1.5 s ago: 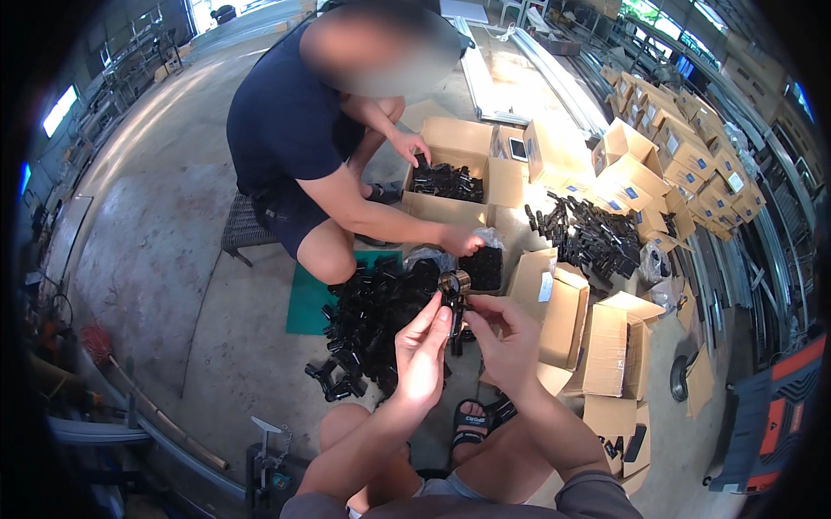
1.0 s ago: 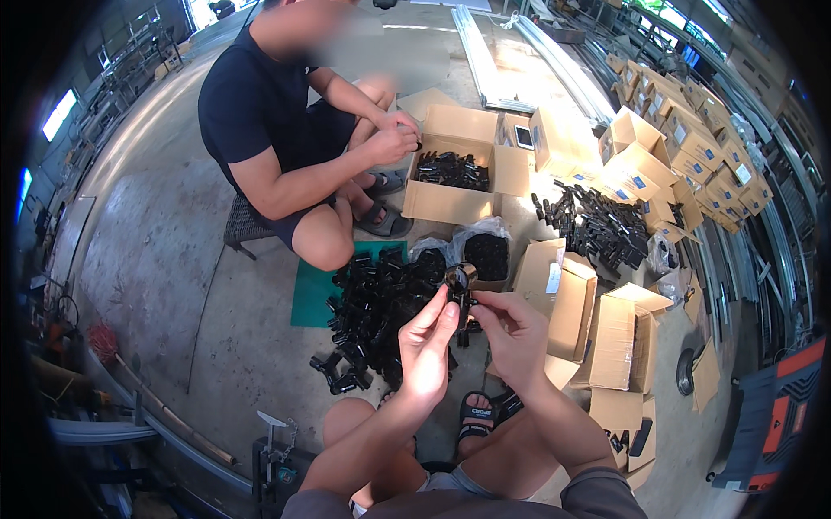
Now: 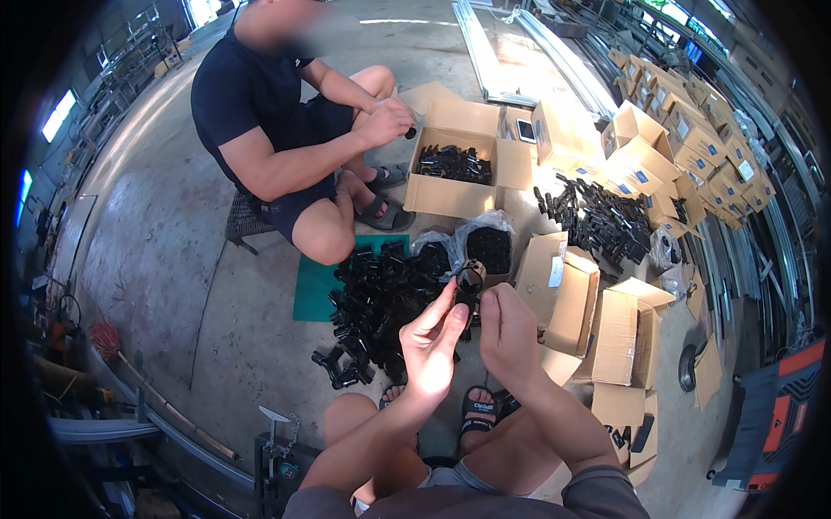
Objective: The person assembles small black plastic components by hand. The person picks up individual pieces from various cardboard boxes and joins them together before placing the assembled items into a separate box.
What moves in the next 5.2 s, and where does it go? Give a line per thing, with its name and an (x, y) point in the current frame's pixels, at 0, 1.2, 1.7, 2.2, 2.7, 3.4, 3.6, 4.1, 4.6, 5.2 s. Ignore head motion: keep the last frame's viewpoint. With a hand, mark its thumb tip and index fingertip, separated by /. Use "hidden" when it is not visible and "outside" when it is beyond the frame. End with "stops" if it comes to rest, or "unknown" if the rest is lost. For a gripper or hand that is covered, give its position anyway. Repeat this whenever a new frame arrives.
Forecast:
black pipe joint clamp: (469, 288) (463, 290) (467, 292) (462, 288) (471, 290) (467, 290) (455, 288) (459, 292) (476, 292) (489, 305)
left hand: (463, 311)/(452, 279) (456, 307)/(448, 280) (459, 310)/(452, 282) (456, 306)/(449, 279) (459, 309)/(454, 283) (454, 307)/(451, 283) (437, 297)/(454, 287) (439, 298)/(459, 291) (468, 313)/(458, 285) (487, 333)/(480, 296)
right hand: (484, 296)/(485, 302) (476, 303)/(480, 307) (475, 307)/(480, 315) (478, 302)/(482, 308) (473, 307)/(479, 311) (481, 304)/(486, 311) (479, 302)/(483, 302) (471, 311)/(478, 292) (493, 292)/(494, 271) (506, 304)/(509, 280)

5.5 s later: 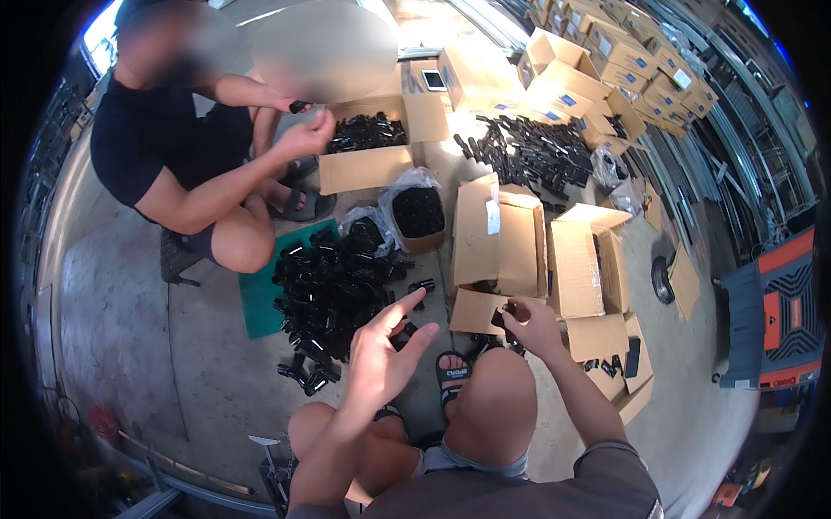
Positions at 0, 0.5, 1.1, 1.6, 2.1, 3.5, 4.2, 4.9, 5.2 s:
black pipe joint clamp: hidden hidden (512, 271) (436, 289) (345, 265) (352, 281) (359, 284) (328, 276) (332, 280)
left hand: (430, 329)/(419, 291) (427, 325)/(423, 300) (427, 326)/(420, 300) (418, 283)/(446, 284) (338, 278)/(337, 247) (363, 306)/(331, 249) (375, 306)/(339, 251) (316, 280)/(301, 254) (326, 283)/(308, 262)
right hand: (503, 318)/(509, 303) (480, 276)/(485, 268) (516, 256)/(517, 251) (450, 303)/(440, 285) (385, 277)/(386, 263) (379, 304)/(363, 287) (389, 306)/(373, 276) (426, 215)/(428, 212) (413, 234)/(418, 226)

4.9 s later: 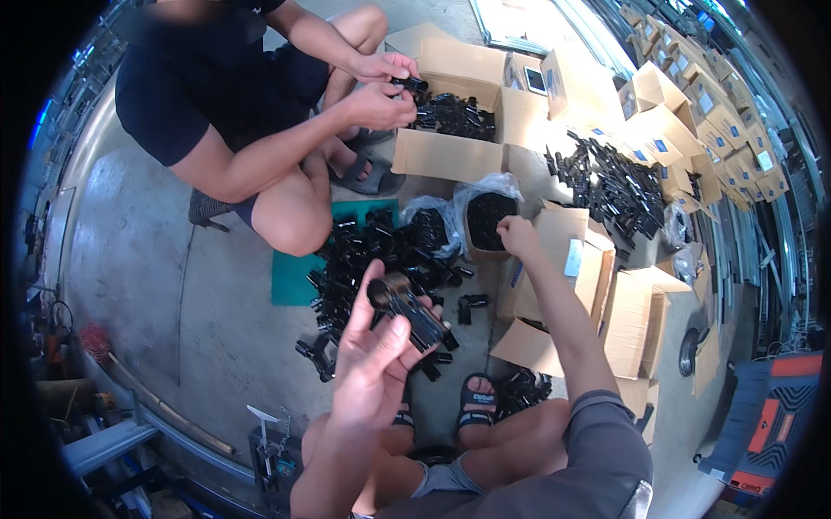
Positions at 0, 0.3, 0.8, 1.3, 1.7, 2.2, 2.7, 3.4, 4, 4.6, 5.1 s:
black pipe joint clamp: (410, 310) (410, 310) (408, 310) (409, 306) (423, 312) (456, 322) (474, 323) (444, 326) (381, 305) (389, 307) (396, 295)
small black bolt: hidden hidden hidden (465, 228) (448, 297) hidden hidden hidden hidden hidden hidden
left hand: (399, 319)/(376, 267) (407, 319)/(380, 273) (412, 317)/(383, 272) (414, 314)/(383, 271) (438, 331)/(395, 262) (463, 356)/(438, 288) (477, 354)/(448, 288) (429, 335)/(449, 318) (360, 313)/(375, 294) (376, 317)/(385, 297) (386, 316)/(392, 289)
right hand: (499, 227)/(501, 224) (477, 241)/(484, 234) (484, 238)/(487, 233) (471, 227)/(467, 223) (468, 302)/(467, 283) (481, 321)/(479, 307) (495, 327)/(490, 310) (457, 331)/(454, 312) (434, 247)/(435, 243) (430, 238)/(430, 237) (439, 309)/(434, 292)

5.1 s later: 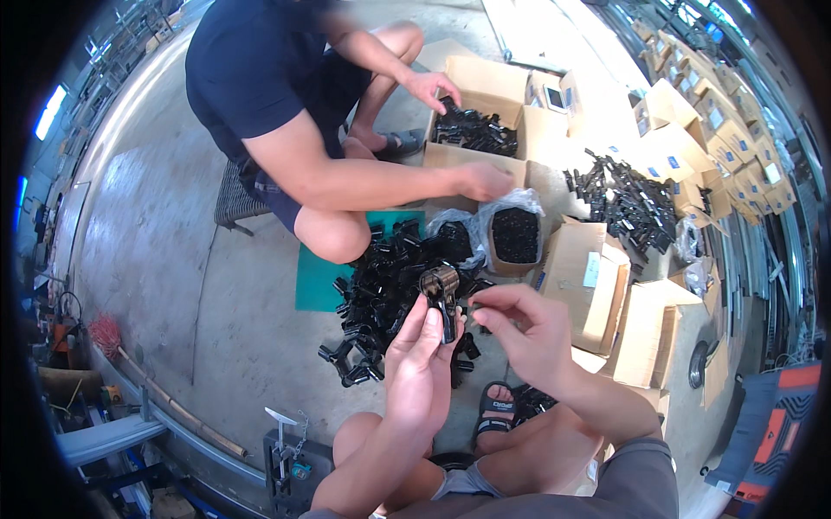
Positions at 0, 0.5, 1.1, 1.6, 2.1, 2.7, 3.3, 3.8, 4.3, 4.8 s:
black pipe joint clamp: (441, 297) (477, 315) (487, 314) (500, 314) (495, 316) (496, 317) hidden hidden hidden hidden
black pipe joint clamp: hidden hidden hidden hidden hidden hidden hidden hidden (599, 328) (550, 320)
small black nut: (470, 310) (491, 328) hidden hidden hidden hidden hidden hidden hidden hidden
left hand: (433, 315)/(436, 291) (465, 335)/(464, 302) (478, 335)/(473, 300) (496, 340)/(485, 298) (489, 339)/(483, 300) (489, 336)/(488, 304) (549, 378)/(552, 353) (543, 362)/(542, 334) (556, 336)/(560, 340) (543, 345)/(537, 317)
right hand: (482, 311)/(478, 295) (504, 336)/(505, 321) (513, 335)/(516, 319) (517, 325)/(520, 325) (512, 333)/(521, 329) (539, 326)/(536, 339) (603, 300)/(597, 312) (567, 326)/(573, 323) (619, 310)/(619, 302) (584, 308)/(586, 295)

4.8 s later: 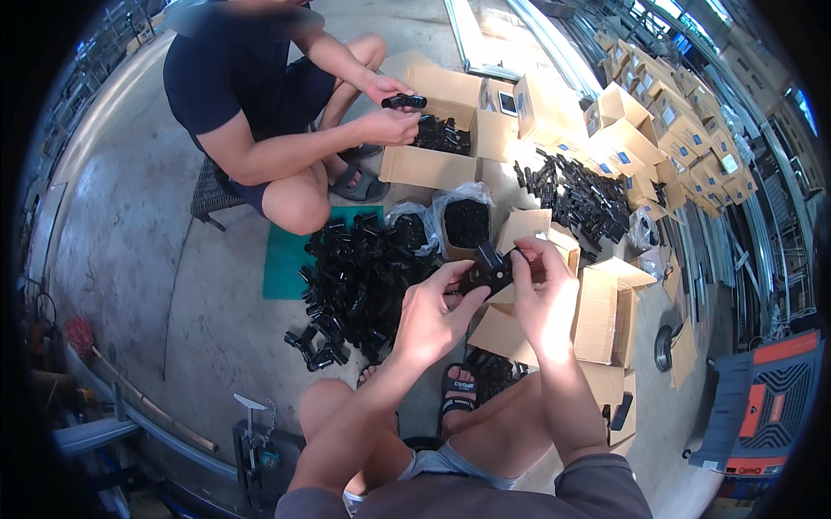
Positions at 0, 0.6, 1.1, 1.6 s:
black pipe joint clamp: (488, 271) (482, 285) (481, 294) (434, 269)
left hand: (483, 293)/(477, 271) (481, 312)/(482, 284) (484, 320)/(489, 263) (440, 284)/(419, 234)
right hand: (518, 258)/(519, 246) (498, 283)/(495, 255) (496, 292)/(494, 261) (511, 206)/(504, 201)

